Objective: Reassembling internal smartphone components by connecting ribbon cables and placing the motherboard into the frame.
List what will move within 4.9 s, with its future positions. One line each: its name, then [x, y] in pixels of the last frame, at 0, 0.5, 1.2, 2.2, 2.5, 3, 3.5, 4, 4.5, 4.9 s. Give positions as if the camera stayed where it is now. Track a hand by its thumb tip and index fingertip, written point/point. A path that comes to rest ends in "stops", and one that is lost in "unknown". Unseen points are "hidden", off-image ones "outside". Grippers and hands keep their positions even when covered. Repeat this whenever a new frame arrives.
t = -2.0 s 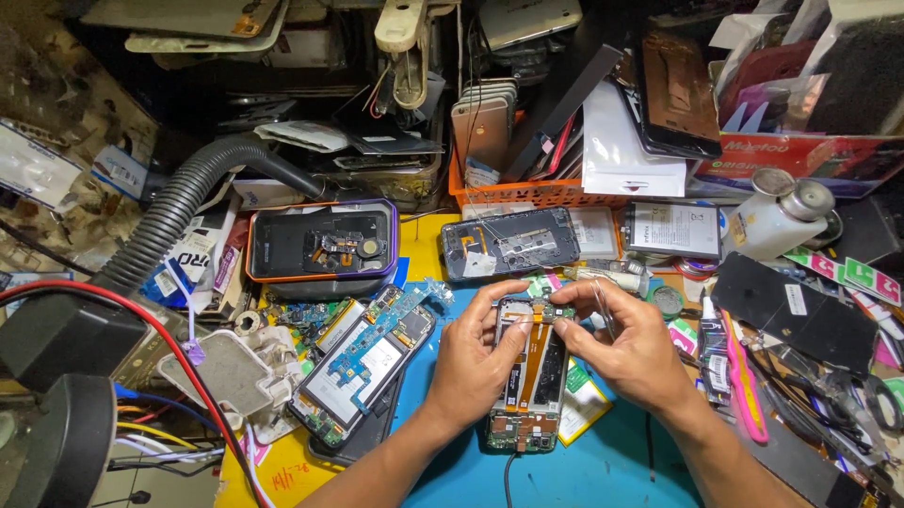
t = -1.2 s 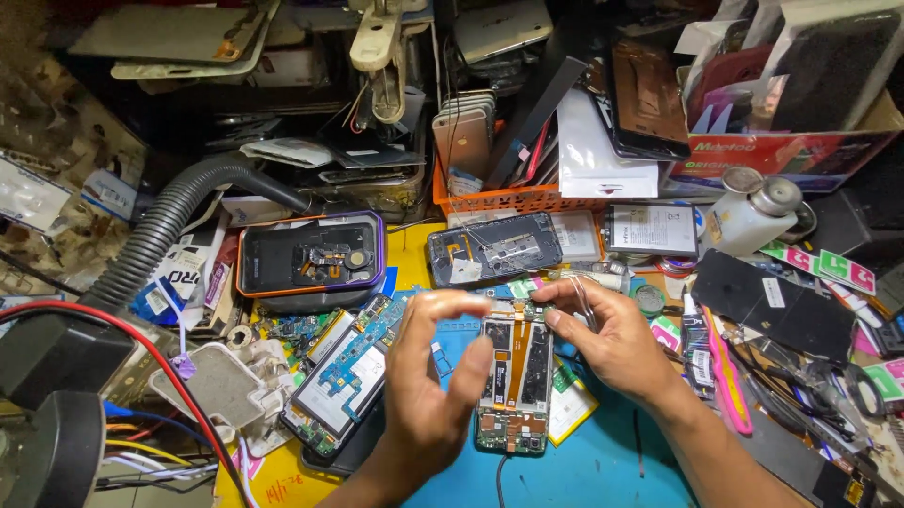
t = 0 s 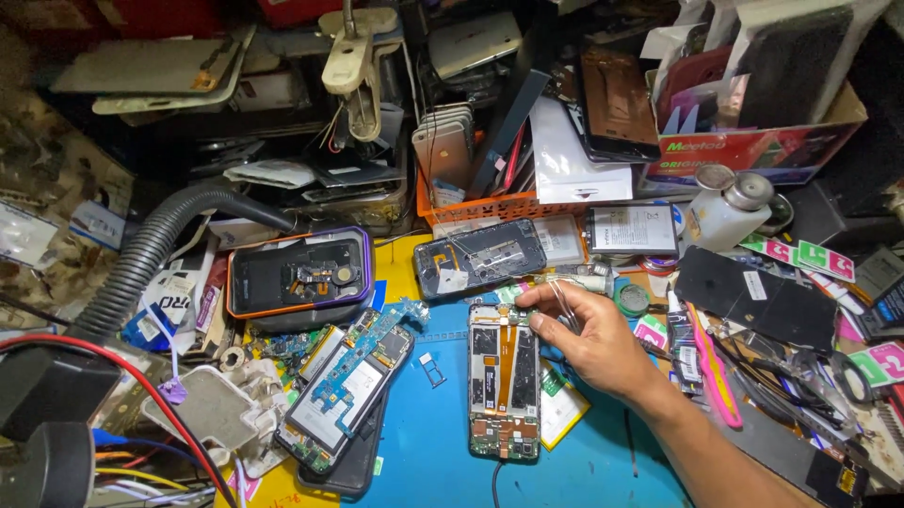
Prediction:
opened smartphone frame: [504, 384] [509, 376] [471, 323] [439, 324] [431, 322] [438, 333] [442, 325] [477, 338] [499, 358] [496, 358]
metal tweezers: [564, 303] [577, 296] [582, 324] [533, 355] [537, 355] [536, 354] [541, 371] [542, 373] [584, 355] [592, 362]
orange ribbon cable with small circuit board: [508, 358] [513, 350] [467, 300] [439, 310] [433, 311] [438, 322] [437, 309] [477, 317] [500, 313] [501, 313]
right hand: [534, 320]/[519, 298] [539, 312]/[532, 300] [529, 331]/[527, 316] [494, 369]/[470, 357] [495, 367]/[469, 348] [504, 369]/[475, 352] [490, 378]/[487, 343] [503, 358]/[501, 346] [551, 333]/[547, 318] [559, 337]/[557, 320]

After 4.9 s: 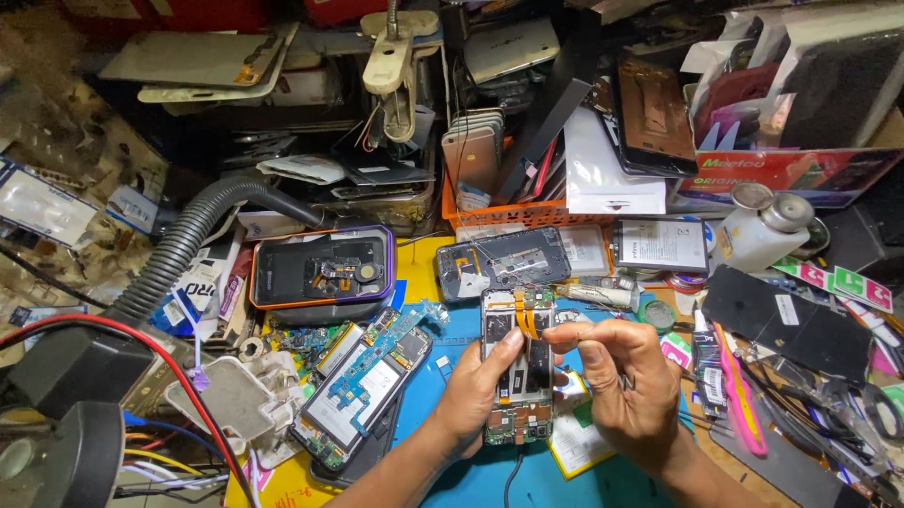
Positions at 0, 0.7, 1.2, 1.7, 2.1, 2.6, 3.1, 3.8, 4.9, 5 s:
opened smartphone frame: [518, 367] [527, 378] [526, 382] [524, 382] [525, 383] [526, 384] [529, 385] [535, 392] [527, 393] [527, 393]
metal tweezers: [621, 378] [613, 353] [598, 356] [593, 357] [588, 355] [583, 346] [629, 338] [664, 319] [654, 346] [636, 362]
orange ribbon cable with small circuit board: [528, 322] [543, 356] [540, 356] [534, 347] [533, 348] [541, 349] [553, 337] [582, 318] [551, 341] [542, 349]
left hand: [519, 331]/[552, 344] [551, 376]/[550, 340] [548, 370]/[549, 354] [540, 363]/[544, 354] [538, 362]/[540, 349] [542, 361]/[547, 352] [551, 371]/[514, 291] [550, 365]/[544, 360] [516, 339]/[509, 347] [516, 340]/[507, 346]
right hand: [588, 350]/[586, 333] [544, 341]/[545, 330] [543, 341]/[541, 324] [549, 343]/[539, 317] [546, 343]/[541, 338] [537, 345]/[542, 350] [573, 329]/[576, 317] [603, 300]/[606, 297] [591, 340]/[591, 339] [573, 377]/[569, 345]

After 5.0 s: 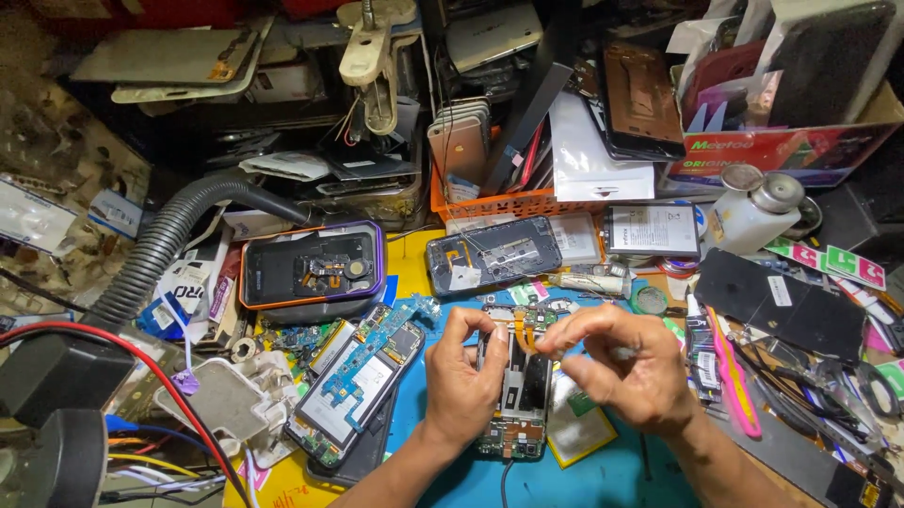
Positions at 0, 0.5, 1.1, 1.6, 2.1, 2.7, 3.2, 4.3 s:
metal tweezers: [621, 349] [582, 356] [586, 344] [598, 337] [597, 338] [591, 332] [588, 332] [591, 319]
orange ribbon cable with small circuit board: [528, 339] [530, 330] [532, 358] [531, 363] [535, 364] [528, 365] [518, 365] [519, 362]
left hand: [505, 331]/[496, 337] [501, 332]/[494, 333] [510, 345]/[501, 343] [510, 347]/[499, 343] [504, 346]/[484, 323] [517, 339]/[507, 321] [527, 346]/[506, 309] [521, 347]/[515, 307]
right hand: [559, 366]/[555, 334] [536, 344]/[534, 326] [544, 337]/[544, 329] [546, 348]/[553, 346] [556, 339]/[550, 321] [548, 339]/[546, 323] [539, 346]/[539, 320] [543, 335]/[540, 313]

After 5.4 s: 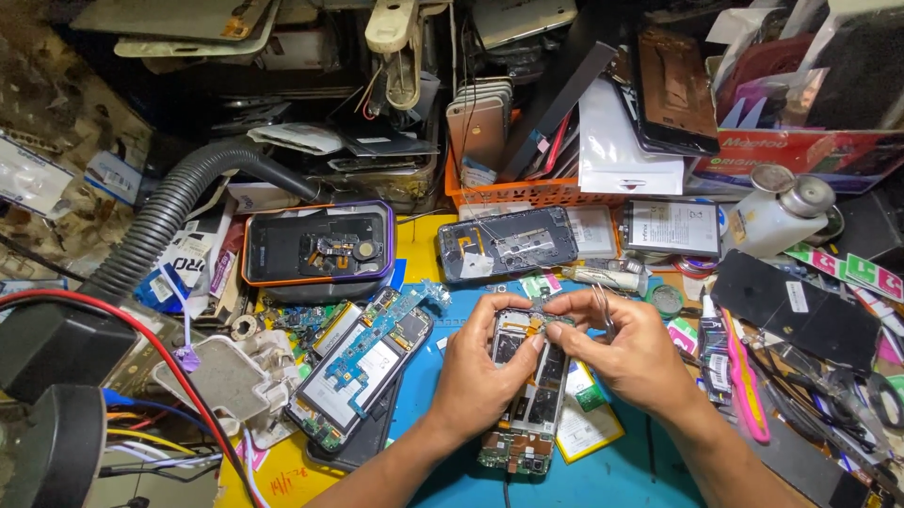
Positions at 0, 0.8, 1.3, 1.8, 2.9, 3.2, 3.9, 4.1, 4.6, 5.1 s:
opened smartphone frame: [525, 391] [525, 390] [527, 388] [530, 388] [528, 358] [529, 355] [529, 357] [531, 358] [531, 360] [543, 365]
metal tweezers: [605, 310] [607, 313] [603, 319] [613, 314] [583, 310] [591, 332] [597, 334] [595, 335] [594, 333] [606, 336]
orange ribbon cable with small circuit board: [531, 353] [531, 354] [533, 359] [541, 364] [523, 333] [529, 335] [527, 332] [524, 337] [532, 339] [543, 346]
left hand: [537, 338]/[530, 310] [535, 340]/[529, 308] [529, 346]/[533, 310] [530, 340]/[535, 308] [507, 321]/[507, 286] [507, 326]/[507, 285] [503, 337]/[488, 318] [508, 337]/[494, 330] [514, 344]/[501, 336] [520, 354]/[509, 343]
right hand: [551, 332]/[547, 313] [559, 331]/[546, 313] [553, 338]/[546, 316] [568, 331]/[553, 312] [568, 321]/[561, 283] [560, 328]/[562, 314] [563, 324]/[570, 318] [560, 331]/[566, 326] [545, 340]/[553, 319] [551, 336]/[557, 343]

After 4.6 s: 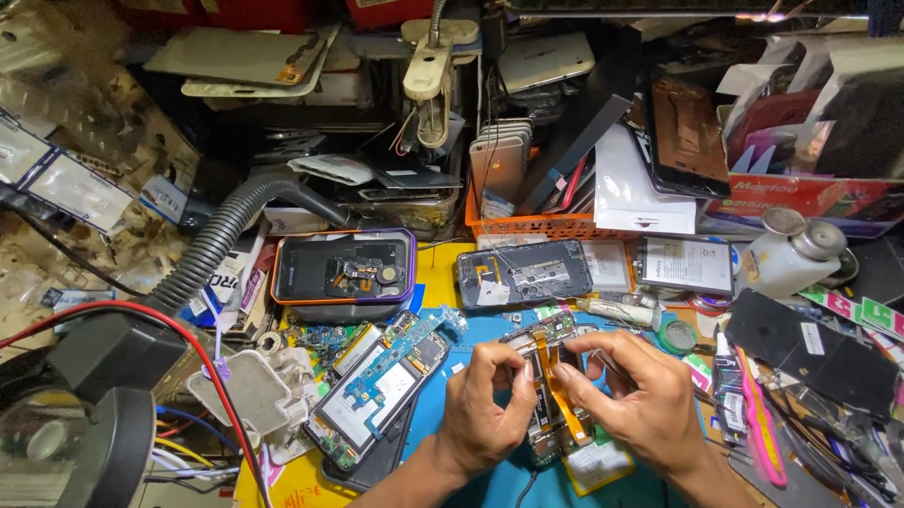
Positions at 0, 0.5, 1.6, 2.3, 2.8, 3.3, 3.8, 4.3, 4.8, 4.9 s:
opened smartphone frame: [548, 391] [559, 396] [567, 406] [570, 407] [562, 394] [562, 395] [566, 402] [577, 411] stops
metal tweezers: [610, 367] [623, 371] [634, 339] [635, 348] [639, 372] [640, 352] [651, 375] [667, 398] [641, 386] [609, 388]
orange ribbon cable with small circuit board: [549, 370] [560, 378] [585, 365] [578, 382] [561, 371] [559, 361] [575, 352] [581, 343] [575, 349] [561, 356]
left hand: [531, 374]/[519, 365] [537, 385]/[527, 372] [552, 378]/[536, 372] [562, 382]/[564, 374] [549, 374]/[544, 370] [540, 369]/[546, 366] [544, 372]/[549, 365] [563, 395]/[567, 390] [555, 384]/[560, 379] [553, 379]/[555, 379]
right hand: [561, 372]/[570, 351] [568, 368]/[573, 375] [590, 346]/[596, 350] [594, 354]/[586, 351] [582, 395]/[574, 381] [597, 354]/[580, 357] [576, 381]/[591, 359] [588, 361]/[598, 348] [578, 364]/[570, 337] [576, 369]/[559, 336]

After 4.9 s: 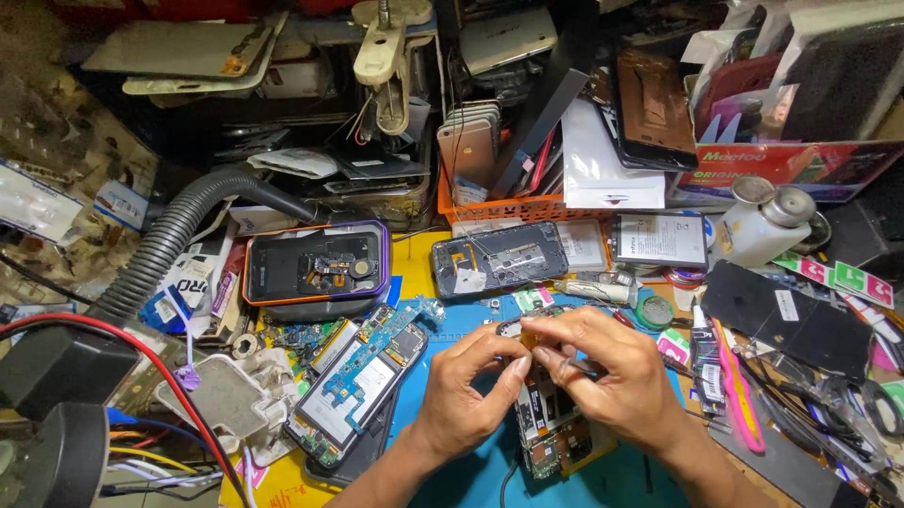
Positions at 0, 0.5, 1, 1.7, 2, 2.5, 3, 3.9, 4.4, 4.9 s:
opened smartphone frame: [547, 395] [528, 373] [532, 384] [513, 365] [522, 369] [538, 369] [553, 363] [552, 379] [548, 378] [544, 377]
metal tweezers: [579, 367] [576, 365] [589, 344] [570, 371] [598, 339] [601, 333] [618, 320] [620, 323] [609, 328] [611, 329]
orange ribbon cable with small circuit board: [531, 339] [530, 316] [532, 325] [514, 341] [507, 357] [531, 351] [554, 343] [555, 359] [548, 353] [547, 359]
left hand: [524, 362]/[527, 362] [505, 344]/[511, 341] [513, 349]/[517, 347] [496, 336]/[493, 332] [507, 348]/[480, 293] [539, 347]/[513, 290] [551, 332]/[539, 285] [549, 355]/[540, 311] [557, 361]/[531, 310] [544, 352]/[531, 306]
right hand: [547, 350]/[528, 319] [531, 355]/[543, 293] [536, 352]/[542, 304] [540, 394]/[535, 282] [552, 338]/[548, 296] [552, 342]/[557, 331] [569, 324]/[575, 307] [565, 330]/[572, 304] [560, 331]/[567, 308] [560, 335]/[566, 308]

